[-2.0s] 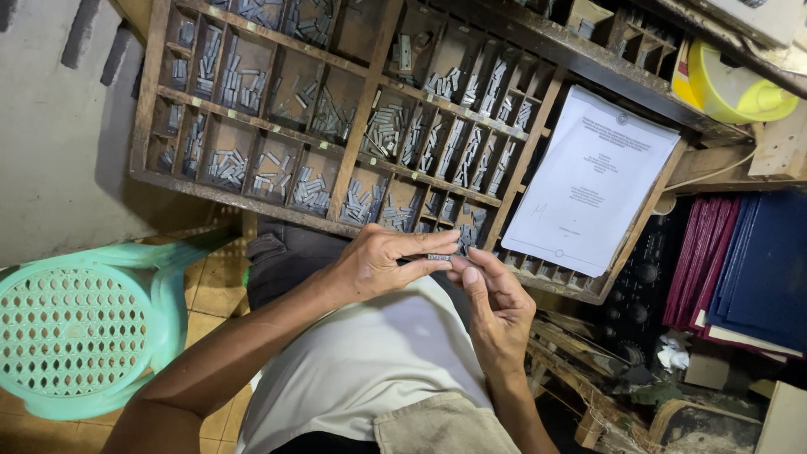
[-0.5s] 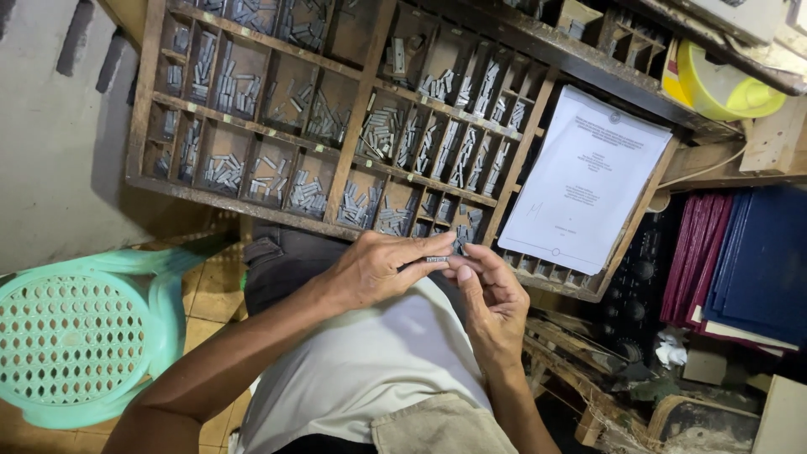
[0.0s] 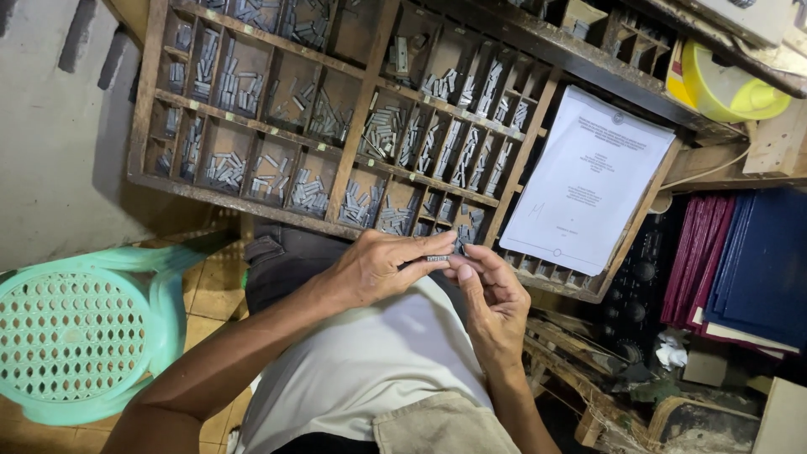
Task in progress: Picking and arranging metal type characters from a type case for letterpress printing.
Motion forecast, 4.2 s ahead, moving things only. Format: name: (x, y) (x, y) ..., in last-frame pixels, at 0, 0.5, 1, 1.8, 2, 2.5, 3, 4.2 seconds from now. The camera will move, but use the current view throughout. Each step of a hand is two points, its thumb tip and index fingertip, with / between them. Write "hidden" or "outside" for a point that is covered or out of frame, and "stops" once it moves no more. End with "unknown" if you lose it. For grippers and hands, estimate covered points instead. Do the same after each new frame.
short row of metal type: (436, 259) (438, 258) (439, 258) (440, 248) (436, 237) (438, 242) (434, 243) (438, 251)
left hand: (436, 262)/(458, 234) (436, 263)/(456, 235) (438, 262)/(457, 234) (439, 253)/(459, 225) (427, 245)/(448, 216) (442, 248)/(456, 215) (434, 247)/(450, 219) (435, 262)/(445, 233)
right hand: (461, 268)/(466, 244) (463, 267)/(467, 245) (463, 267)/(467, 245) (445, 258)/(470, 218) (427, 250)/(468, 199) (452, 251)/(466, 220) (445, 249)/(446, 235) (461, 255)/(453, 247)

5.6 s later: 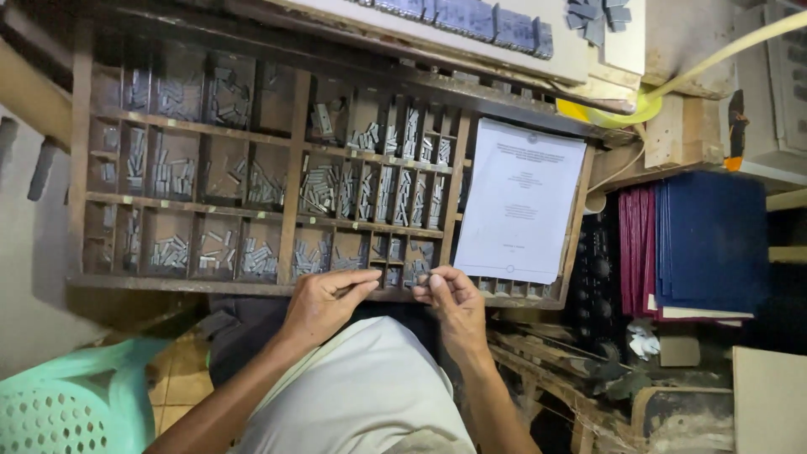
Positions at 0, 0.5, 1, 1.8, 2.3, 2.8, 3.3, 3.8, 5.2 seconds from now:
short row of metal type: (357, 285) (348, 286) (348, 286) (349, 285) (376, 289) (382, 297) (392, 300) (401, 308) (389, 293)
single metal type piece: hidden hidden hidden hidden hidden (439, 273) (435, 291) hidden hidden
left hand: (372, 282)/(380, 269) (369, 280)/(377, 267) (363, 289)/(370, 278) (363, 283)/(370, 263) (385, 291)/(390, 257) (389, 301)/(395, 269) (398, 303)/(405, 272) (401, 312)/(409, 276) (381, 302)/(394, 273)
right hand: (436, 277)/(432, 272) (437, 286)/(453, 265) (300, 225)/(307, 236) (433, 219)/(432, 214) (422, 208)/(423, 206) (447, 274)/(449, 262) (448, 291)/(446, 286) (418, 300)/(406, 305) (400, 300)/(398, 290)

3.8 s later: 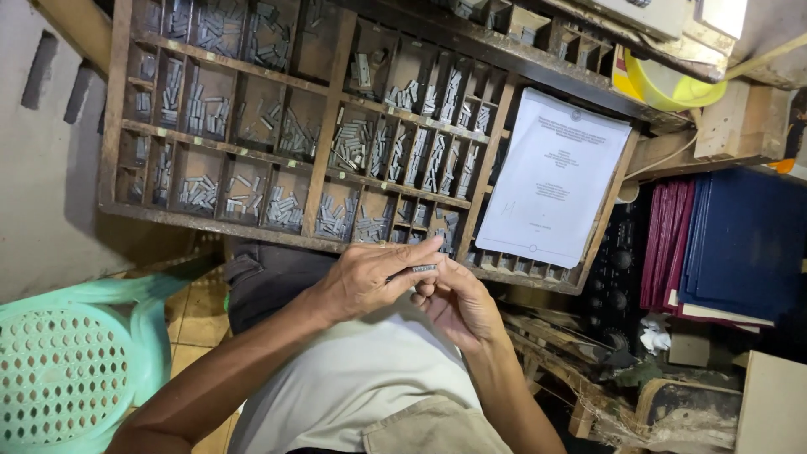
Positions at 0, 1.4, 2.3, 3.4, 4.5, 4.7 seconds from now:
short row of metal type: (424, 269) (412, 254) (418, 247) (415, 236) outside outside
left hand: (425, 271)/(439, 236) (402, 263)/(417, 235) (394, 256)/(419, 220) (402, 257)/(418, 196) (307, 194)/(298, 152) (307, 194)/(300, 152)
right hand: (440, 263)/(426, 268) (425, 260)/(423, 251) (421, 249)/(432, 240) (416, 239)/(421, 228) outside outside

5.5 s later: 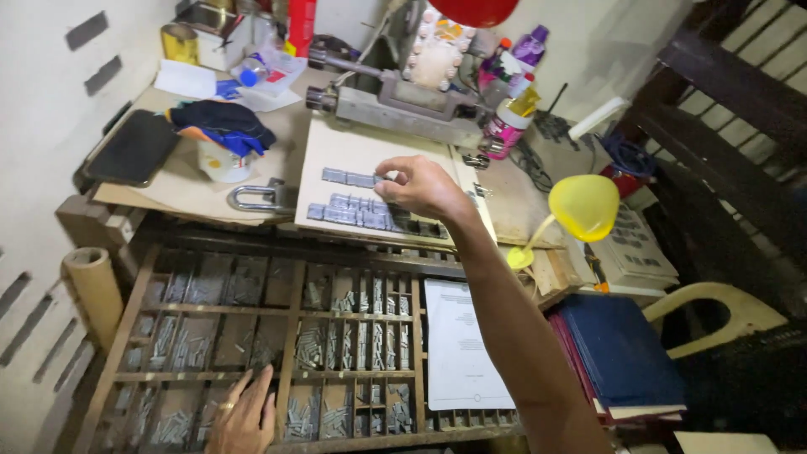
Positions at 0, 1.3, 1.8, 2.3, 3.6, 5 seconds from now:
flat metal spacer: hidden (414, 197) (395, 185) stops
left hand: (274, 401)/(270, 365) (273, 402)/(273, 370) (272, 402)/(271, 370) (266, 405)/(270, 375) (264, 401)/(274, 377) (362, 441)/(376, 423)
right hand: (376, 186)/(376, 171) (420, 197)/(419, 195) (394, 181)/(391, 193) (398, 202)/(387, 206) (254, 327)/(243, 326) (366, 420)/(361, 427)

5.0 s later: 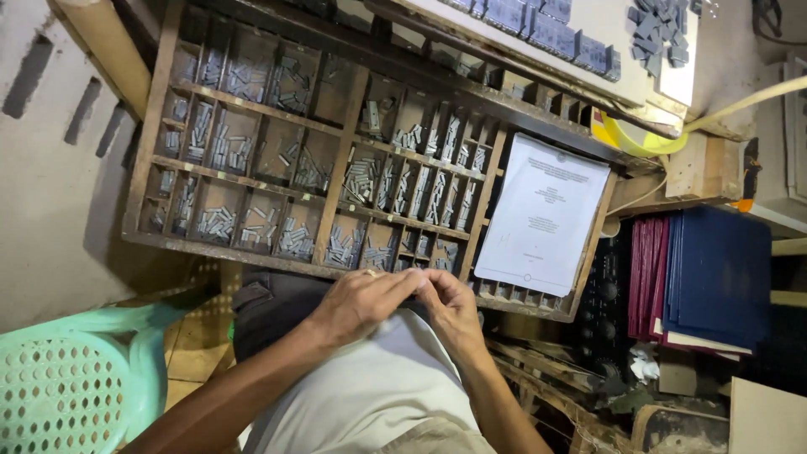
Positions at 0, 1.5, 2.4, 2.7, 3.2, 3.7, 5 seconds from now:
small bunch of metal type: (415, 282) (341, 274) (321, 268) (350, 270) (367, 290) (365, 297) hidden
single metal type piece: hidden hidden (401, 209) (417, 257) (427, 272) (432, 280) hidden
left hand: (403, 288)/(421, 276) (365, 259)/(376, 252) (345, 251)/(357, 239) (374, 253)/(386, 233) (401, 277)/(409, 257) (403, 285)/(409, 265) (328, 270)/(342, 260)
right hand: (411, 273)/(404, 277) (374, 205)/(374, 197) (408, 219)/(400, 207) (424, 255)/(427, 244) (438, 277)/(438, 267) (443, 282)/(438, 277) (275, 158)/(280, 159)

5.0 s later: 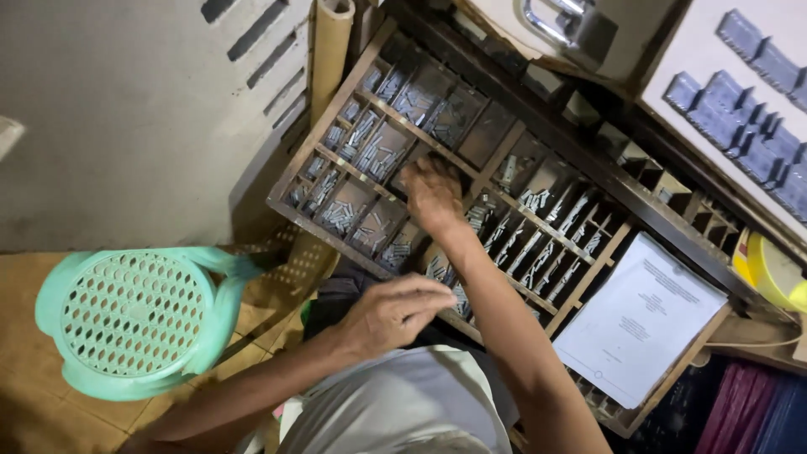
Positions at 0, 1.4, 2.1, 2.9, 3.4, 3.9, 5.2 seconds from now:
small bunch of metal type: hidden (395, 259) (423, 299) (420, 295) (418, 293) (428, 293) (434, 293)
single metal type piece: hidden (438, 226) (473, 275) hidden hidden hidden hidden
left hand: (441, 303)/(458, 299) (422, 242)/(433, 226) (459, 282)/(476, 266) (447, 290)/(472, 290) (451, 280)/(466, 277) (460, 282)/(479, 273) (468, 283)/(480, 276)
right hand: (412, 177)/(414, 178) (452, 231)/(444, 223) (473, 283)/(472, 270) (495, 265)/(494, 262) (521, 230)/(519, 230) (504, 245)/(506, 239) (528, 269)/(522, 265)

